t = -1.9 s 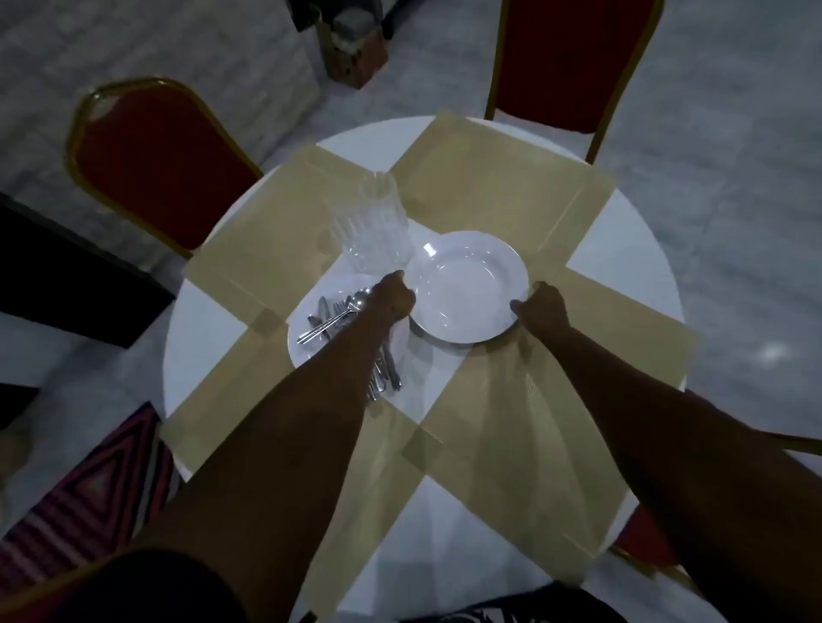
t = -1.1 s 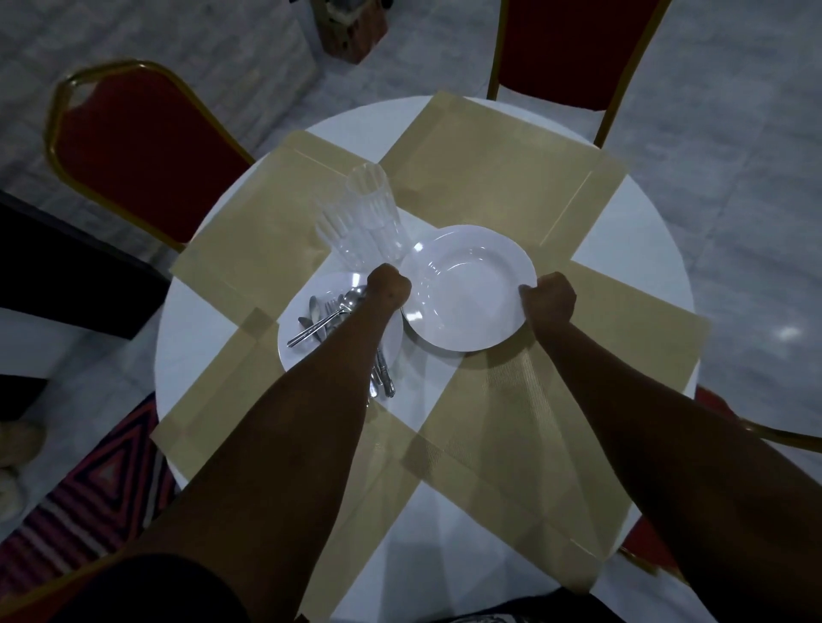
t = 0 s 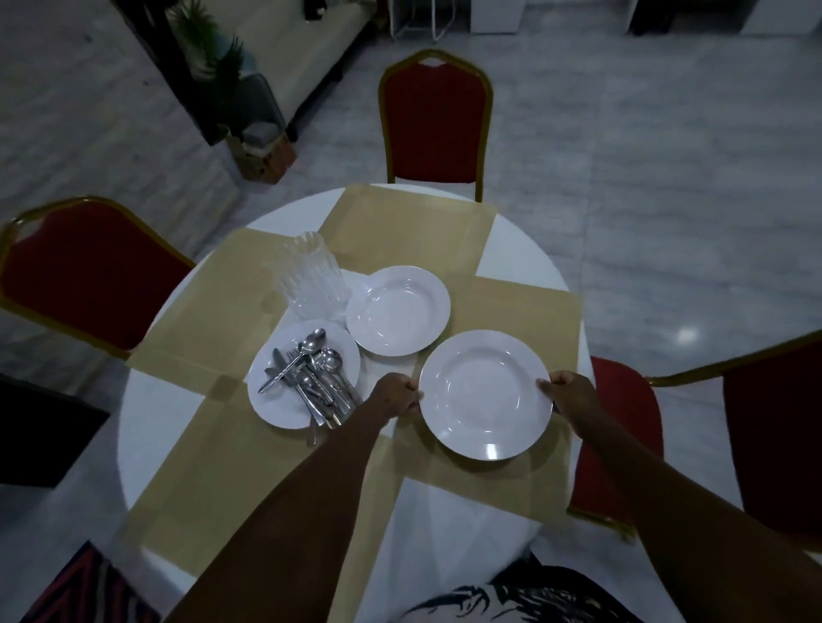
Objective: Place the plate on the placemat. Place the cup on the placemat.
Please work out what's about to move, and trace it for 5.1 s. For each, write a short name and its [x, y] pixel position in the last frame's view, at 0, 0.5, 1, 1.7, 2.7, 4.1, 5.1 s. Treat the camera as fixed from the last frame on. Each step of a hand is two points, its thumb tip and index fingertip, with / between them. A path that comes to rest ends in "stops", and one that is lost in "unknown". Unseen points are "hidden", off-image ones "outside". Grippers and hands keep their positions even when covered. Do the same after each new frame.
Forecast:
white plate: [485, 394] [495, 427] [494, 427] [502, 408] stops
clear drinking glass: hidden hidden hidden [322, 273] [322, 271] [470, 264] [467, 268]
left hand: [419, 397]/[421, 402] [429, 422]/[428, 426] [418, 421]/[420, 423] [343, 349]/[340, 346] [308, 334]/[306, 338] [402, 326]/[396, 324] [276, 416]/[274, 412]
right hand: [539, 382]/[542, 389] [550, 421]/[557, 430] [548, 413]/[555, 411] [420, 327]/[425, 315] [316, 285]/[333, 260] [458, 275]/[480, 253] [373, 378]/[371, 372]

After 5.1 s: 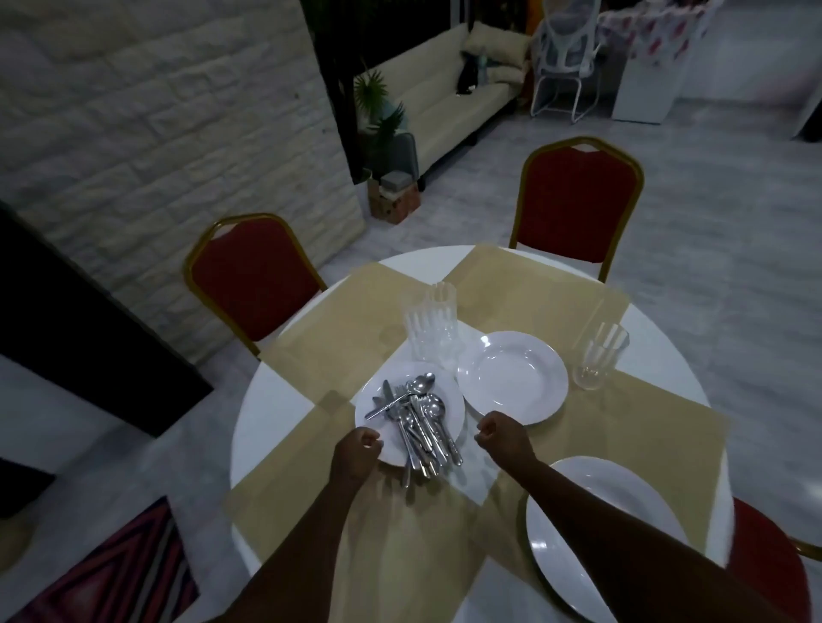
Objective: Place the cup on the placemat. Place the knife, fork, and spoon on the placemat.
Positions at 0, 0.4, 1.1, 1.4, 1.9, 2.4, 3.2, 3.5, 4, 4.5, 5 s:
metal spoon: [401, 397] [400, 394] [396, 392] [360, 394] [347, 415] [359, 419] [370, 427] [384, 426] [467, 423] [564, 418] [547, 416]
metal fork: hidden hidden hidden hidden hidden [444, 415] [444, 418] [459, 413] [574, 429] [668, 435] [631, 434]
metal table knife: hidden hidden hidden hidden hidden [435, 404] [440, 405] [460, 402] [583, 449] [686, 443] [637, 424]
left hand: [380, 446]/[379, 442] [371, 412]/[375, 409] [378, 409]/[381, 410] [367, 419]/[359, 415] [362, 435]/[353, 429] [372, 441]/[362, 430] [382, 448]/[372, 436] [396, 449]/[389, 440] [469, 444]/[463, 422] [572, 432]/[570, 418] [563, 426]/[552, 414]
right hand: [480, 440]/[481, 434] [461, 446]/[452, 444] [438, 435]/[432, 436] [407, 446]/[412, 441] [408, 428]/[410, 430] [448, 424]/[448, 434] [458, 430]/[457, 436] [474, 433]/[470, 441] [587, 468]/[579, 471] [689, 465]/[686, 474] [663, 447]/[659, 450]

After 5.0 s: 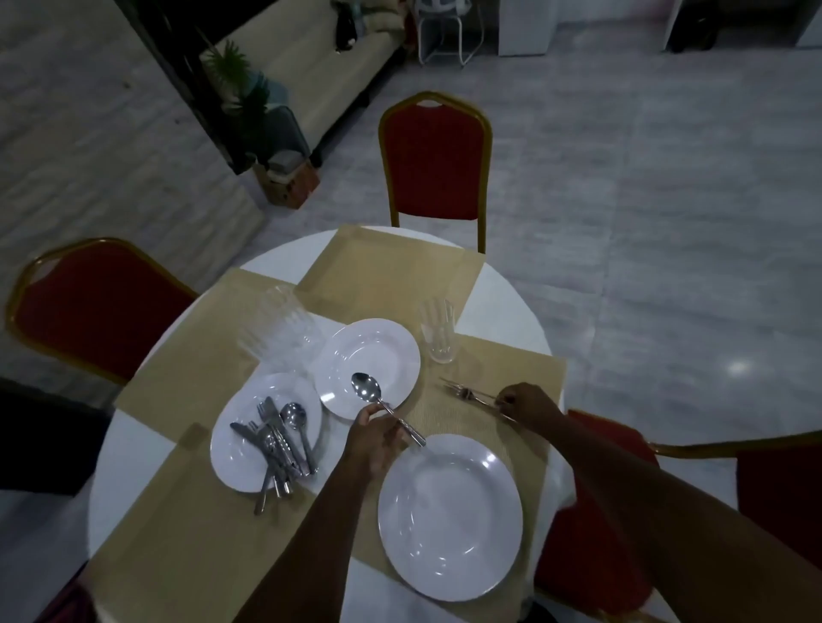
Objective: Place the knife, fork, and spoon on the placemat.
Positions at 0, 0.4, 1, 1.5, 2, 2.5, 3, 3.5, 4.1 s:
metal spoon: [387, 407] [380, 416] [374, 408] [413, 386] [503, 372] [495, 370] stops
metal table knife: [475, 392] [479, 383] [474, 420] [492, 425] [492, 425] [492, 425] [484, 421] [481, 425] [488, 429]
left hand: [398, 416]/[391, 405] [392, 424]/[387, 415] [384, 417]/[380, 408] [424, 397]/[422, 390] [450, 397]/[449, 397] [422, 412]/[426, 407] [465, 430]/[456, 403] [463, 429]/[451, 414] [461, 415]/[452, 387]
right hand: [500, 408]/[499, 411] [504, 401]/[505, 407] [497, 431]/[493, 437] [458, 413]/[456, 419] [549, 395]/[541, 399] [539, 378]/[534, 381] [510, 443]/[503, 417] [508, 452]/[507, 424] [503, 435]/[513, 404]

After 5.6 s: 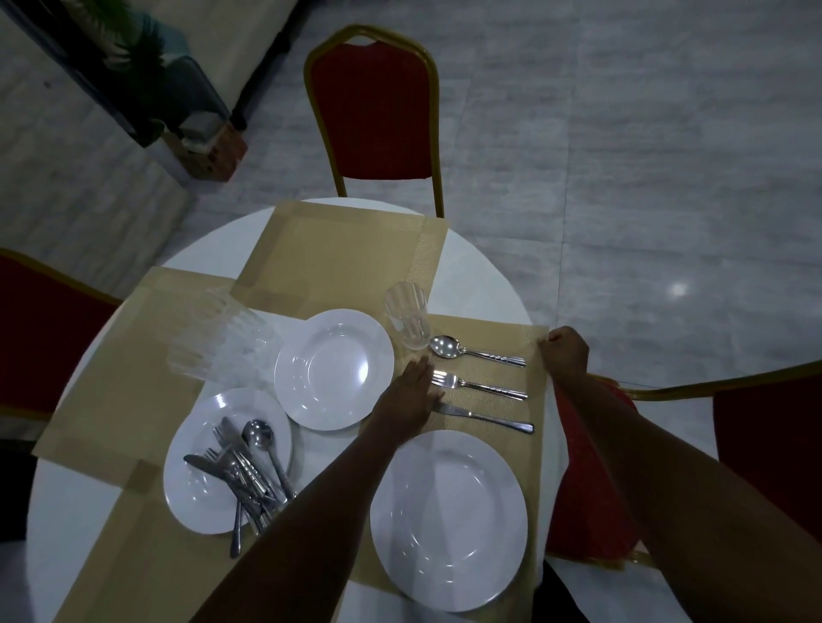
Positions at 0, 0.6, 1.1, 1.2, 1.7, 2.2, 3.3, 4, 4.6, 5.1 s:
left hand: [437, 395]/[428, 365] [434, 398]/[428, 377] [434, 399]/[433, 379] [437, 398]/[430, 371] [442, 403]/[426, 379] [589, 483]/[569, 428] outside outside [784, 71]/[741, 76] [573, 124]/[548, 138]
right hand: [544, 341]/[545, 344] [549, 345]/[551, 348] [546, 345]/[556, 342] [541, 345]/[555, 333] [518, 367]/[530, 343] [692, 462]/[710, 436] outside outside outside [592, 72]/[583, 74]

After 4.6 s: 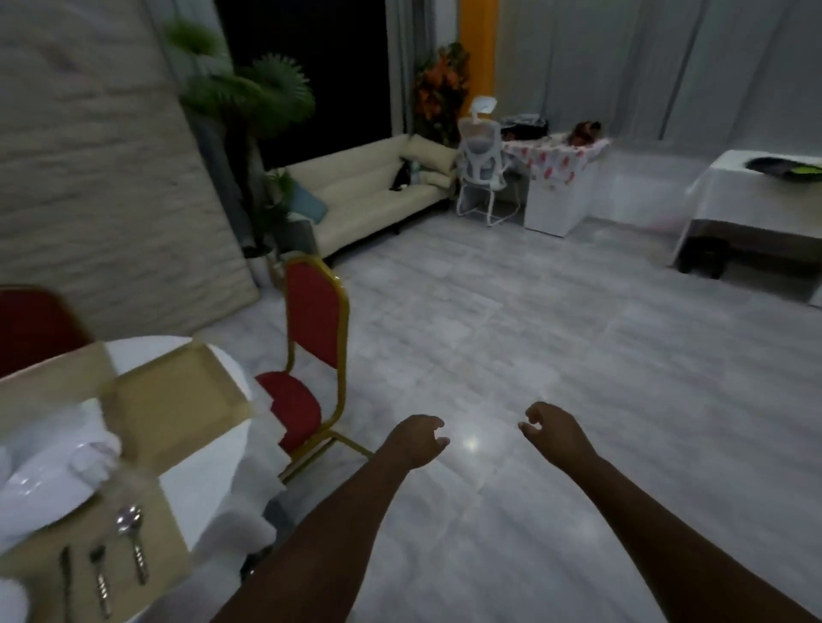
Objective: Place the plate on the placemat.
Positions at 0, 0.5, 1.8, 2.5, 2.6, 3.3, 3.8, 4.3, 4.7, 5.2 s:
white plate: [54, 482] [54, 482] [54, 482] [65, 461] [62, 455] [136, 377] [181, 386] [181, 383] [164, 377] [164, 377]
left hand: [448, 440]/[438, 424] [309, 391]/[302, 391] [31, 462]/[19, 472] [8, 523]/[19, 523] [11, 517]/[13, 508] unknown
right hand: [521, 427]/[530, 424] [356, 361]/[359, 358] [112, 399]/[113, 398] [106, 421]/[103, 418] [106, 418]/[103, 415] [160, 351]/[168, 352] [211, 371]/[214, 366] [208, 375]/[214, 371] [140, 374]/[147, 369] [55, 394]/[59, 379]

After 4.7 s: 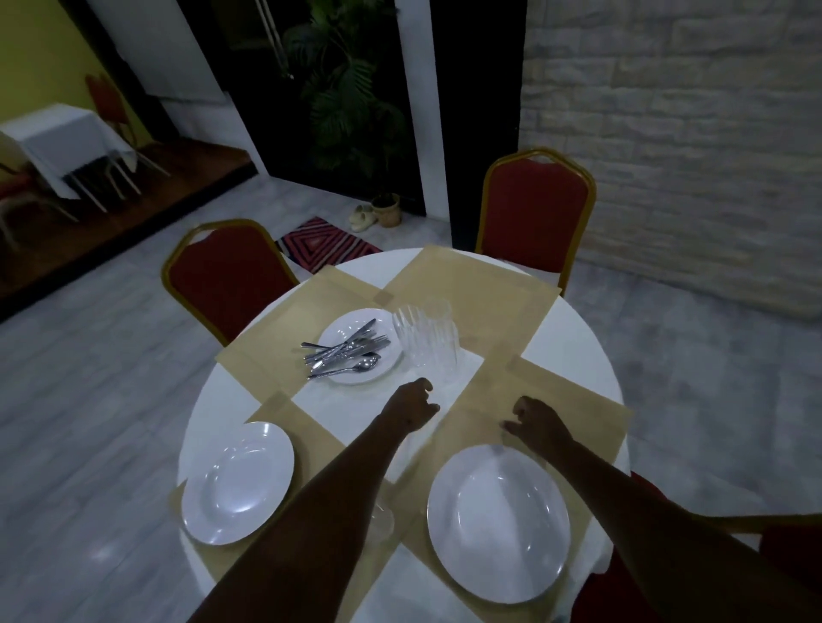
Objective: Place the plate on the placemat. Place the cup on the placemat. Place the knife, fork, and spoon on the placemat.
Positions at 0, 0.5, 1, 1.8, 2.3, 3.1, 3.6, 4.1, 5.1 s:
clear drinking glass: [439, 352] [446, 342] [449, 342] [506, 347] [509, 351] stops
metal spoon: [347, 367] [347, 367] [347, 367] [347, 367] [347, 367] [347, 367] [347, 367] [347, 366] [373, 372]
left hand: [435, 407]/[426, 392] [418, 374]/[406, 358] [416, 395]/[406, 380] [446, 394]/[436, 377] [437, 402]/[428, 387] [345, 407]/[338, 401] [299, 391]/[298, 389] [313, 386]/[314, 382] [319, 371]/[317, 368]
right hand: [499, 426]/[516, 418] [436, 361]/[462, 337] [433, 355]/[455, 339] [491, 350]/[515, 336] [498, 368]/[522, 353] [426, 408]/[431, 403] [349, 390]/[358, 392] [341, 393]/[340, 396] [357, 383]/[355, 380]

